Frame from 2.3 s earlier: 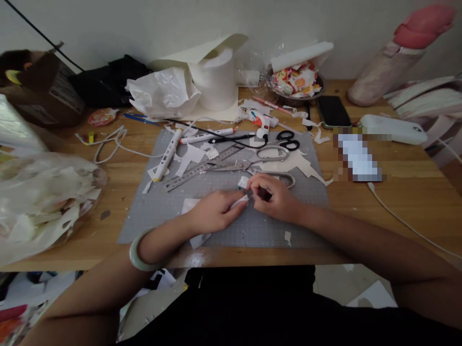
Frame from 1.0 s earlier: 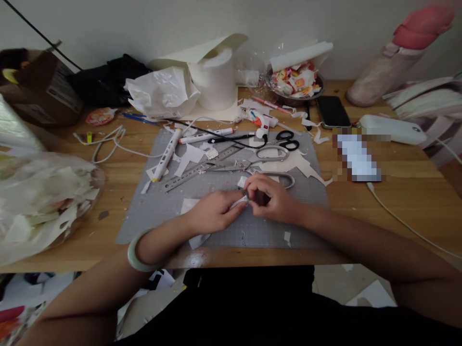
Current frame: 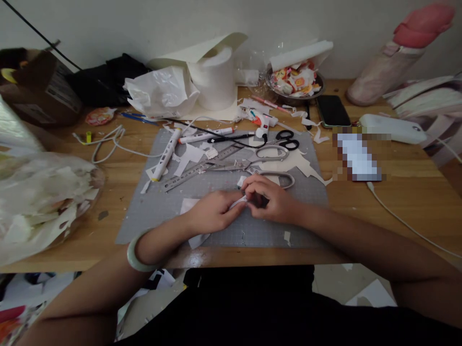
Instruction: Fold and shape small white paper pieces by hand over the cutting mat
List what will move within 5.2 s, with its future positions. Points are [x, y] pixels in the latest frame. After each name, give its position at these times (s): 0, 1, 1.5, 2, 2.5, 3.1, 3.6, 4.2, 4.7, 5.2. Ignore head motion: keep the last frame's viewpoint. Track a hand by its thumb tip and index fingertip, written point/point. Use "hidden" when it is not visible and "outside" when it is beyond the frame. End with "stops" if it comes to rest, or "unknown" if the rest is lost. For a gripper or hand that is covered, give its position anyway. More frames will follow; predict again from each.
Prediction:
right hand: [251, 205]/[252, 203] [251, 208]/[253, 205] [251, 206]/[252, 202] [252, 205]/[255, 202] [251, 203]/[252, 203] [253, 200]/[256, 198] [255, 196]/[261, 198] [253, 201]/[256, 201] [251, 205]/[253, 204] [250, 206]/[250, 202]

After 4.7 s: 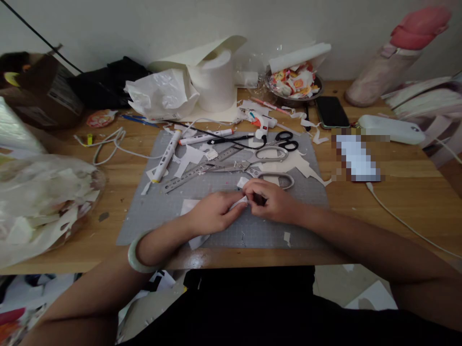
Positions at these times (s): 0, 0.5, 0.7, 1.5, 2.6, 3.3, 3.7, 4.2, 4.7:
left hand: [246, 205]/[244, 212] [246, 205]/[245, 211] [245, 205]/[242, 212] [245, 205]/[245, 211] [245, 206]/[246, 211] [244, 206]/[242, 212] [245, 207]/[245, 211] [243, 203]/[236, 215] [243, 203]/[236, 216]

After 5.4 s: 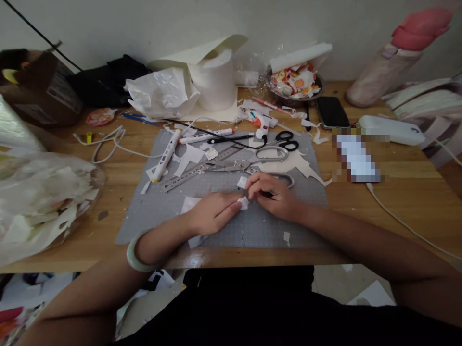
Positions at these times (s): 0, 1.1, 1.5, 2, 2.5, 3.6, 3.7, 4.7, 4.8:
left hand: [243, 204]/[235, 217] [244, 206]/[241, 214] [244, 208]/[240, 214] [245, 209]/[246, 211] [244, 209]/[245, 210] [245, 211]/[247, 207] stops
right hand: [255, 194]/[251, 201] [247, 205]/[247, 205] [251, 205]/[253, 208] [251, 207]/[252, 208] [251, 206]/[252, 206] [251, 207]/[253, 207] [252, 205]/[255, 206] [250, 209]/[252, 207] [251, 205]/[255, 206]

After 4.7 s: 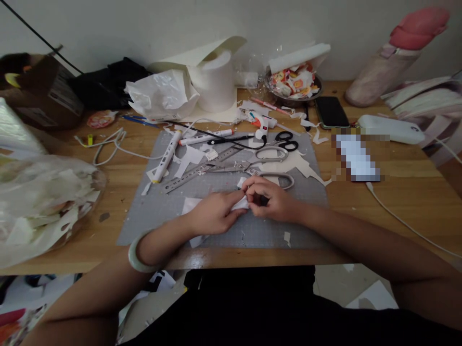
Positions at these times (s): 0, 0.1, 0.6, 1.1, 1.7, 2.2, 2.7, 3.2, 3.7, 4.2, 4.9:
left hand: [243, 211]/[247, 206] [243, 211]/[246, 206] [244, 211]/[246, 208] [245, 209]/[239, 213] [244, 208]/[242, 210] [244, 207]/[241, 210] [244, 208]/[240, 212] [244, 207]/[240, 213] [244, 207]/[239, 212] [244, 206]/[239, 211] [245, 207]/[237, 215]
right hand: [249, 209]/[251, 207] [250, 205]/[255, 206] [250, 209]/[250, 206] [254, 195]/[261, 198] [247, 205]/[251, 204] [251, 198]/[257, 198] [252, 200]/[254, 201] [254, 200]/[249, 196] [251, 200]/[255, 202] [247, 204]/[250, 201] [249, 205]/[251, 204]

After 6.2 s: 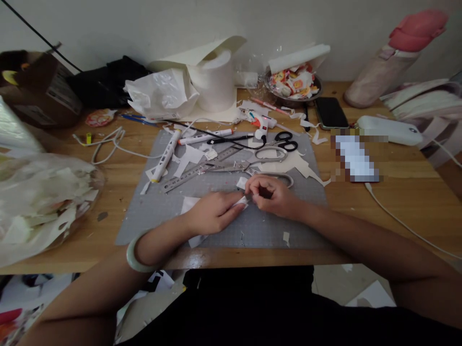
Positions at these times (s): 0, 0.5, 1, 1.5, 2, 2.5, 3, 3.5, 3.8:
small white paper square: [241, 183] [241, 183] [241, 183] [241, 183] [243, 187] [248, 196] stops
left hand: [245, 207]/[238, 215] [245, 207]/[239, 215] [243, 205]/[233, 216] [240, 196]/[241, 185] [244, 192]/[242, 181] [240, 195]/[240, 196] stops
right hand: [253, 200]/[259, 201] [253, 200]/[258, 202] [252, 197]/[259, 200] [252, 188]/[250, 179] [252, 187]/[246, 192] [248, 188]/[251, 191] [250, 188]/[248, 191] [250, 193]/[249, 194] [250, 195]/[247, 195]

